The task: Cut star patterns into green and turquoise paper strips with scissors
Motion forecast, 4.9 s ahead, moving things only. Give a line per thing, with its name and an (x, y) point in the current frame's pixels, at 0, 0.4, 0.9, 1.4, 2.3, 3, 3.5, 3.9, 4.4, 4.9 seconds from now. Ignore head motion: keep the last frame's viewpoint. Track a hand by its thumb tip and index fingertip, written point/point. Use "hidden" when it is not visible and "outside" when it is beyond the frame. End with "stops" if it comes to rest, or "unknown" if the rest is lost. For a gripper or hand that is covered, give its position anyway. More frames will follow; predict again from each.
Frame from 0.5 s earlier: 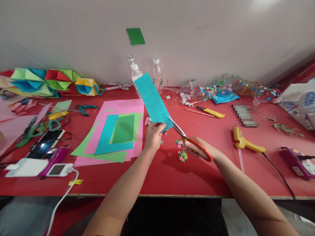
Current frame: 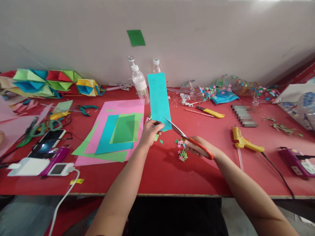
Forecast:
turquoise paper strip: (159, 102) (160, 105) (156, 103) (149, 109) (151, 102) (167, 90) (178, 92) (180, 101) (180, 109) (182, 108)
left hand: (164, 124)/(160, 126) (164, 124)/(160, 124) (167, 123)/(164, 124) (170, 123)/(166, 124) (167, 122)/(163, 125) (166, 120)/(167, 125) (165, 120)/(162, 121) (164, 120)/(162, 124) (163, 121)/(159, 127) (163, 122)/(159, 128)
right hand: (183, 143)/(192, 149) (181, 143)/(190, 150) (181, 140)/(187, 149) (176, 139)/(182, 149) (177, 141)/(186, 148) (177, 141)/(186, 146) (175, 143)/(185, 147) (175, 143)/(186, 148) stops

